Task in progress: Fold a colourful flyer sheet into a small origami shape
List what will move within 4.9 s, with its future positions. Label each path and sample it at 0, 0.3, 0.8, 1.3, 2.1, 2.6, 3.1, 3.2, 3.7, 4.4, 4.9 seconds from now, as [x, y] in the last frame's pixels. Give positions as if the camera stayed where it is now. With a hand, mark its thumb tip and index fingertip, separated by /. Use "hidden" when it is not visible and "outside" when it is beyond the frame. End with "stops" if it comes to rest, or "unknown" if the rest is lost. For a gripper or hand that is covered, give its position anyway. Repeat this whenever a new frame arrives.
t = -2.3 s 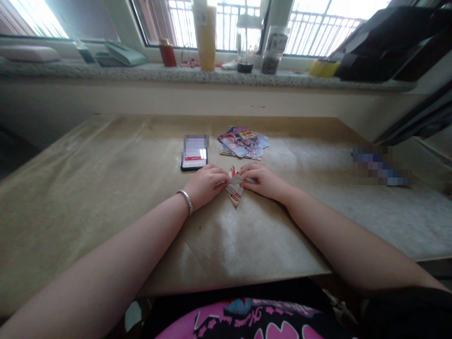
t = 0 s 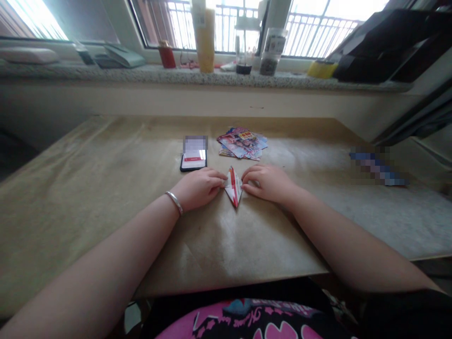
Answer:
left hand: [218, 186]/[224, 190] [222, 190]/[230, 192] [224, 193]/[235, 191] [223, 189]/[229, 189] [220, 187]/[218, 189] [228, 189]/[228, 190] [231, 189]/[225, 189] [231, 188]/[225, 189] [229, 188]/[224, 190] [227, 191]/[233, 190] [221, 190]/[231, 189]

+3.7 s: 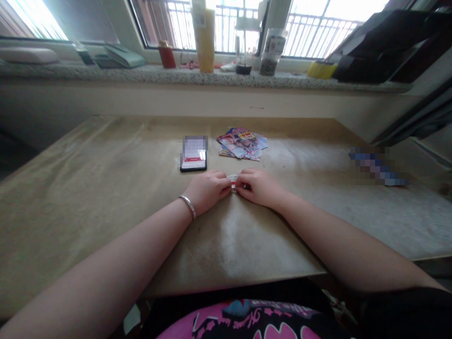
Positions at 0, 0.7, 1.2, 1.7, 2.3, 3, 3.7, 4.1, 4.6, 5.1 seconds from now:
left hand: [230, 188]/[225, 191] [228, 191]/[233, 190] [221, 190]/[232, 189] [225, 191]/[231, 189] [227, 190]/[230, 189] [225, 190]/[231, 189] [223, 188]/[232, 190] [220, 188]/[232, 190] [217, 188]/[227, 193] [215, 188]/[223, 194]
right hand: [238, 188]/[238, 191] [239, 185]/[240, 189] [240, 187]/[239, 187] [239, 187]/[238, 187] [240, 185]/[241, 187] [239, 187]/[240, 189] [243, 187]/[238, 189] [243, 187]/[238, 189] [247, 187]/[242, 191] [252, 187]/[247, 191]

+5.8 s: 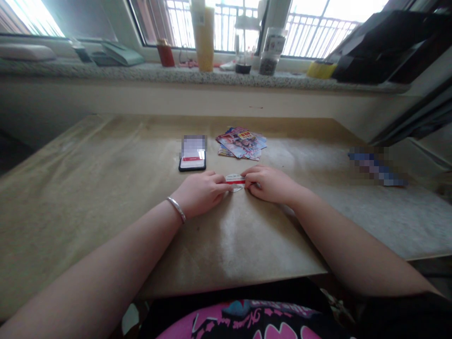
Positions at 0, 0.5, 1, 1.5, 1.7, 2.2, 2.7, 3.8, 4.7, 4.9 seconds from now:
folded red and white flyer paper: [235, 183] [235, 187] [235, 190] [229, 189] [229, 188] [230, 185] [230, 185] [227, 185] [232, 185] [233, 185]
left hand: [224, 192]/[233, 189] [225, 194]/[227, 192] [227, 195]/[233, 188] [230, 205]/[227, 191] [227, 197]/[227, 188] [225, 188]/[225, 190] [227, 191]/[221, 191] [224, 193]/[224, 194] [227, 195]/[234, 192] [227, 196]/[234, 192]
right hand: [252, 187]/[247, 191] [245, 185]/[238, 186] [245, 184]/[236, 187] [237, 193]/[234, 190] [238, 192]/[233, 187] [235, 192]/[233, 190] [232, 193]/[232, 190] [232, 187]/[232, 191] [238, 186]/[237, 189] [238, 186]/[237, 188]

